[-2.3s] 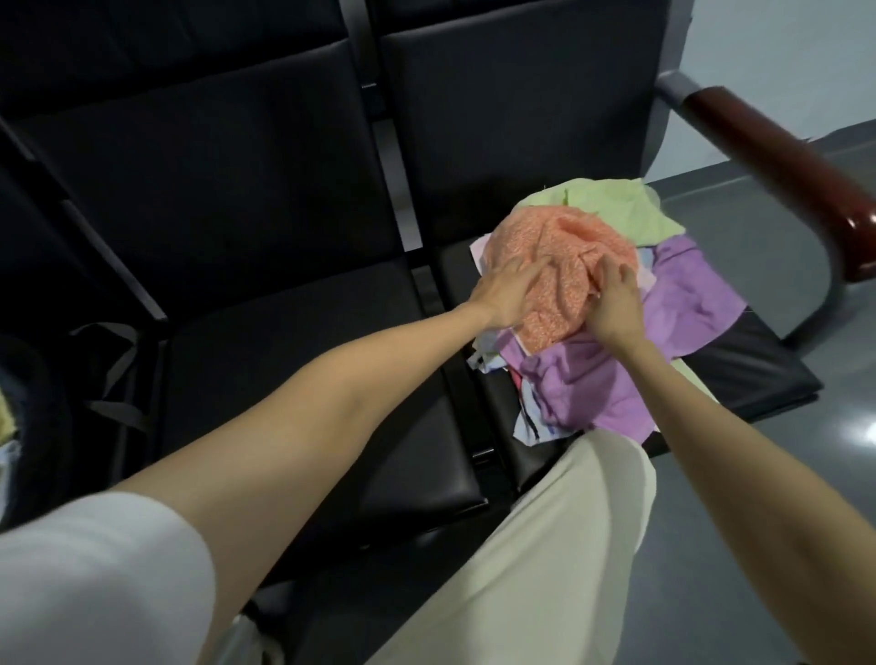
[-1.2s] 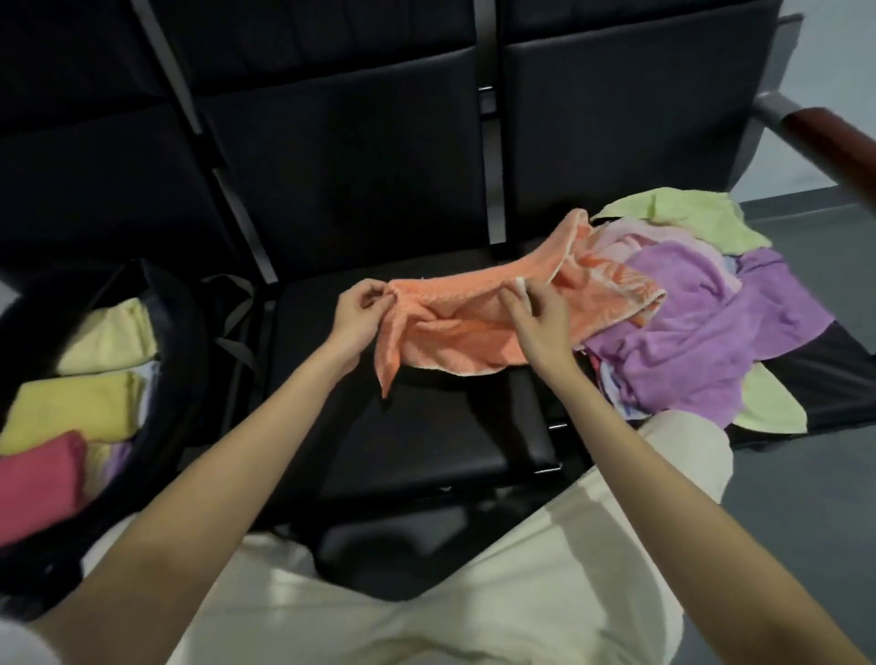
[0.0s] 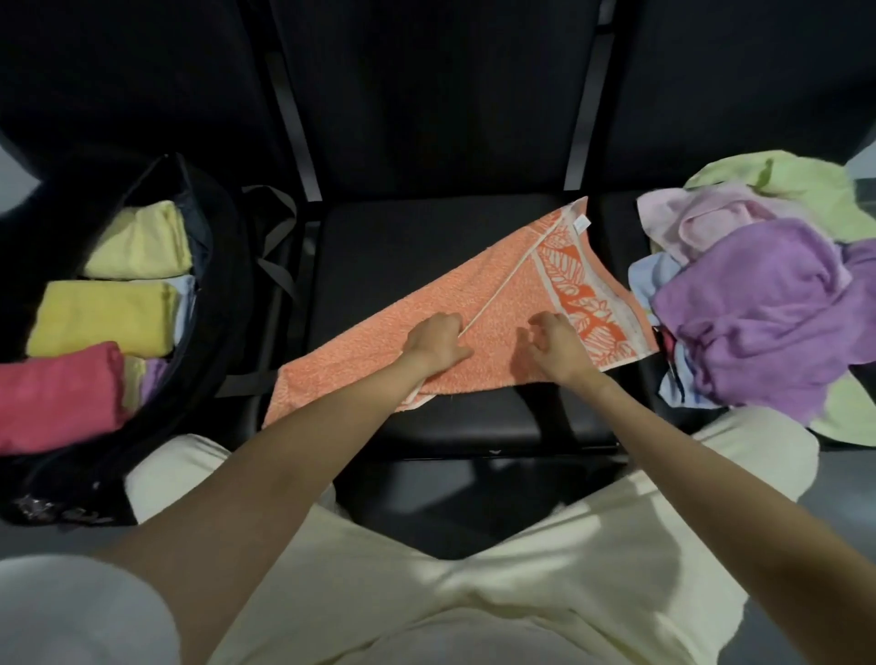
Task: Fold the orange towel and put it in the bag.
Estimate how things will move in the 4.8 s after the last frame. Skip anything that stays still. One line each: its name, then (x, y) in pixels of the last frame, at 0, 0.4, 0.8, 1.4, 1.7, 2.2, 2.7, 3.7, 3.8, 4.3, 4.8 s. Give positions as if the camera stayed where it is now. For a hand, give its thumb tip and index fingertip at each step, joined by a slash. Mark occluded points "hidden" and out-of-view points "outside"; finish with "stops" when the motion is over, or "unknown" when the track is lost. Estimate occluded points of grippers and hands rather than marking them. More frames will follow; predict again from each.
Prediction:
orange patterned towel: (479, 318) (477, 332) (453, 332) (399, 342) (393, 338) (386, 341) (403, 366) (391, 248) (398, 253) (444, 170) (428, 309)
left hand: (468, 345)/(456, 336) (415, 293)/(421, 289) (324, 261)/(325, 260) (335, 239)/(336, 238) (333, 246)/(333, 243) (316, 245)/(317, 242) (262, 304)/(256, 311) (153, 76)/(167, 75) (182, 93)/(194, 94) (238, 36)/(268, 35) (308, 355)/(314, 361)
right hand: (526, 335)/(534, 324) (542, 275)/(528, 239) (535, 292)/(549, 273) (409, 347)/(397, 348) (365, 356)/(372, 356) (375, 344)/(377, 350) (493, 317)/(501, 318) (564, 176)/(576, 170) (567, 171)/(576, 147) (639, 70)/(624, 60) (535, 356)/(529, 351)

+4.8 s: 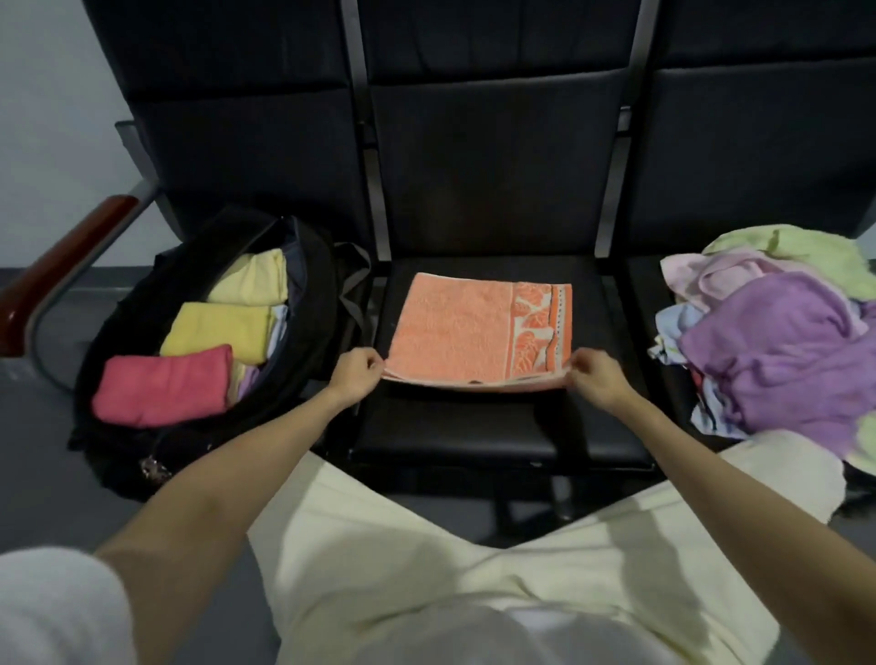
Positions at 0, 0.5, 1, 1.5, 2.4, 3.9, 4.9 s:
orange patterned towel: (479, 330) (466, 361) (466, 346) (469, 330) (443, 336) (447, 365) (459, 354)
left hand: (377, 365)/(380, 372) (413, 435)/(416, 424) (544, 419)/(536, 415) (523, 395)/(527, 395) (427, 411)/(410, 409) (421, 453)/(425, 436) (433, 406)/(433, 380)
right hand: (571, 373)/(565, 370) (567, 428)/(557, 424) (551, 417)/(560, 409) (558, 324)/(563, 340) (465, 278)/(466, 282) (489, 424)/(484, 422) (488, 401)/(491, 371)

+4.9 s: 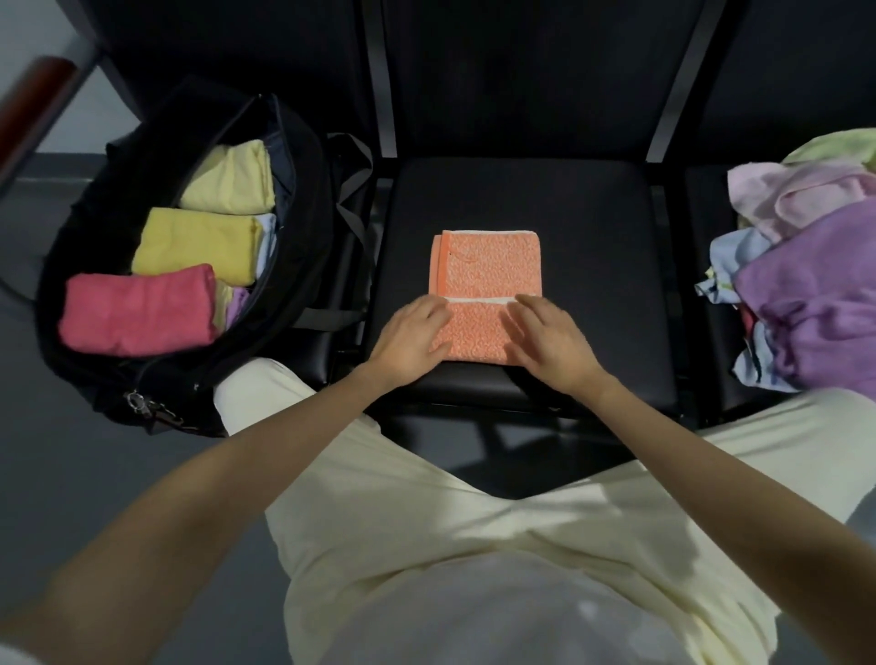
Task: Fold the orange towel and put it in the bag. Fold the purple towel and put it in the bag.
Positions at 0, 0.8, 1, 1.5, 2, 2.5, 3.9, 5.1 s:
orange patterned towel: (485, 295) (494, 354) (492, 342) (490, 341) (318, 239) (195, 224) (185, 239) (185, 239)
purple towel: (817, 295) (817, 295) (817, 295) (817, 295) (817, 295) (817, 295) (817, 295) (841, 321)
left hand: (446, 342)/(447, 313) (447, 345)/(444, 348) (449, 310)/(435, 299) (464, 343)/(426, 341) (255, 226)/(239, 224) (142, 220)/(129, 218) (641, 282)/(639, 242) (710, 223)/(714, 236)
right hand: (510, 341)/(514, 305) (547, 340)/(554, 358) (545, 315)/(544, 329) (518, 336)/(541, 345) (333, 241)/(358, 237) (206, 219)/(226, 211) (739, 304)/(783, 269) (776, 305)/(787, 288)

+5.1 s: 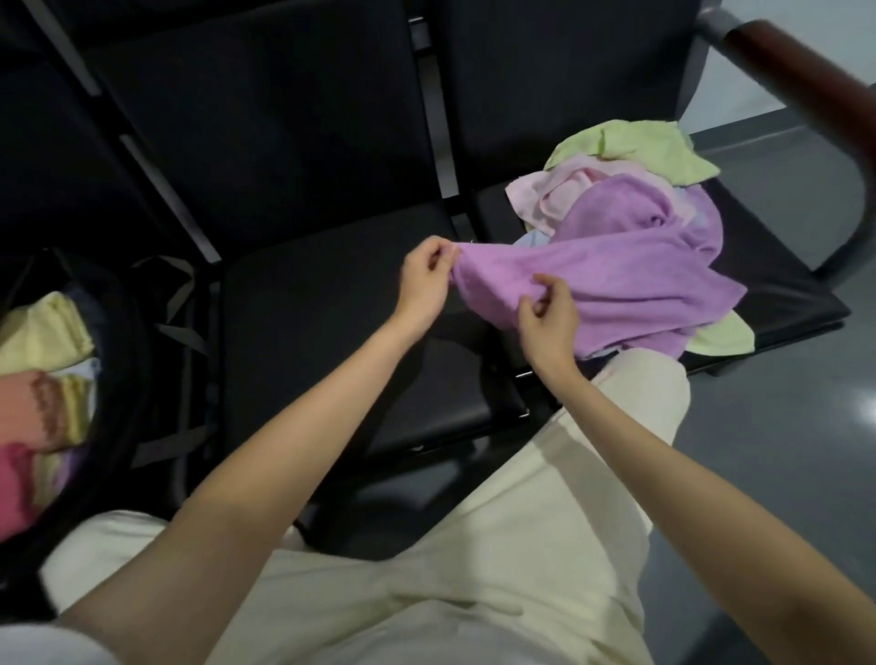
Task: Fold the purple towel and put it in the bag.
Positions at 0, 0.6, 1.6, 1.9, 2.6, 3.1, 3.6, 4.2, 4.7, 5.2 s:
purple towel: (602, 288) (439, 367) (360, 396) (357, 406) (355, 403) (360, 412) (363, 415) (350, 423) stops
left hand: (451, 251)/(459, 260) (245, 401)/(249, 399) (242, 408)/(242, 401) (249, 488)/(255, 475) (265, 448)/(267, 431) (291, 414)/(292, 406) (346, 371)/(346, 366) (331, 371)/(318, 360) (235, 396)/(230, 394) (233, 434)/(225, 437)
right hand: (529, 299)/(534, 282) (341, 415)/(342, 402) (412, 361)/(413, 356) (392, 408)/(404, 401) (408, 373)/(405, 372) (382, 377)/(387, 370) (393, 382)/(395, 388) (359, 372)/(354, 344) (352, 368)/(347, 365) (337, 371)/(338, 371)

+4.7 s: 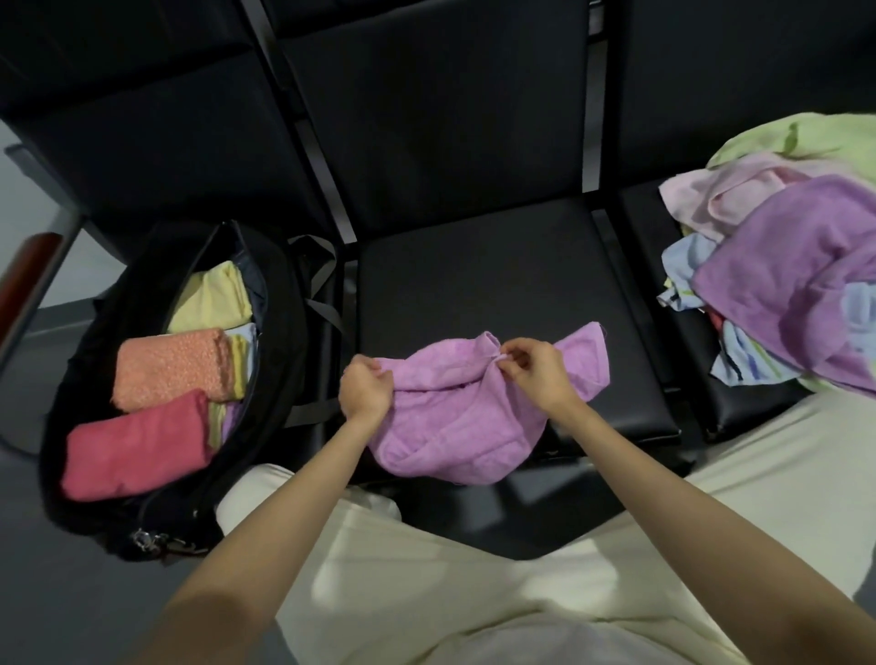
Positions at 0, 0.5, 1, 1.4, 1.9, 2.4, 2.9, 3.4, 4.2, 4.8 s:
purple towel: (465, 409) (461, 410) (451, 403) (442, 328) (455, 272) (470, 205) (463, 343) (464, 351) (464, 346) (455, 346)
left hand: (383, 373)/(377, 371) (375, 408)/(365, 410) (321, 371)/(319, 366) (233, 285)/(230, 278) (252, 164)/(272, 165) (288, 196)/(307, 194) (336, 428)/(351, 428) (479, 447)/(477, 412) (560, 429)/(551, 428) (561, 429)/(553, 425)
right hand: (503, 360)/(498, 357) (490, 362)/(493, 362) (525, 299)/(518, 293) (592, 208)/(583, 196) (597, 129)/(589, 124) (623, 155)/(616, 143) (572, 381)/(567, 380) (572, 407)/(574, 399) (544, 272)/(550, 263) (537, 287)/(546, 290)

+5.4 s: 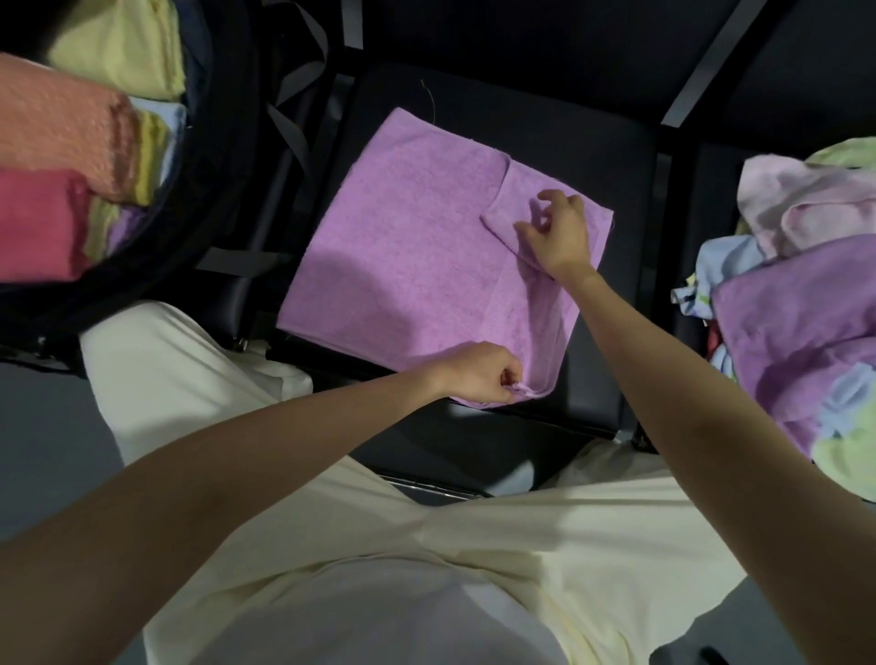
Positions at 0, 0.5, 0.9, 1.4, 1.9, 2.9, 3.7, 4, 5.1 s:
purple towel: (435, 255) (440, 258) (443, 256) (488, 269) (431, 263) (421, 256) (421, 289) (425, 287) (427, 317)
left hand: (514, 394)/(501, 390) (517, 398)/(503, 395) (515, 392)/(502, 382) (523, 369)/(517, 368) (359, 324)/(353, 334) (307, 337)/(318, 326) (364, 280)/(365, 277) (363, 297)/(360, 265) (373, 266)/(371, 238)
right hand: (521, 222)/(539, 202) (560, 185)/(559, 190) (595, 214)/(623, 209) (644, 203)/(661, 228) (507, 112)/(506, 127) (420, 391)/(424, 364) (479, 311)/(480, 313) (484, 310)/(493, 296) (490, 303)/(501, 307)

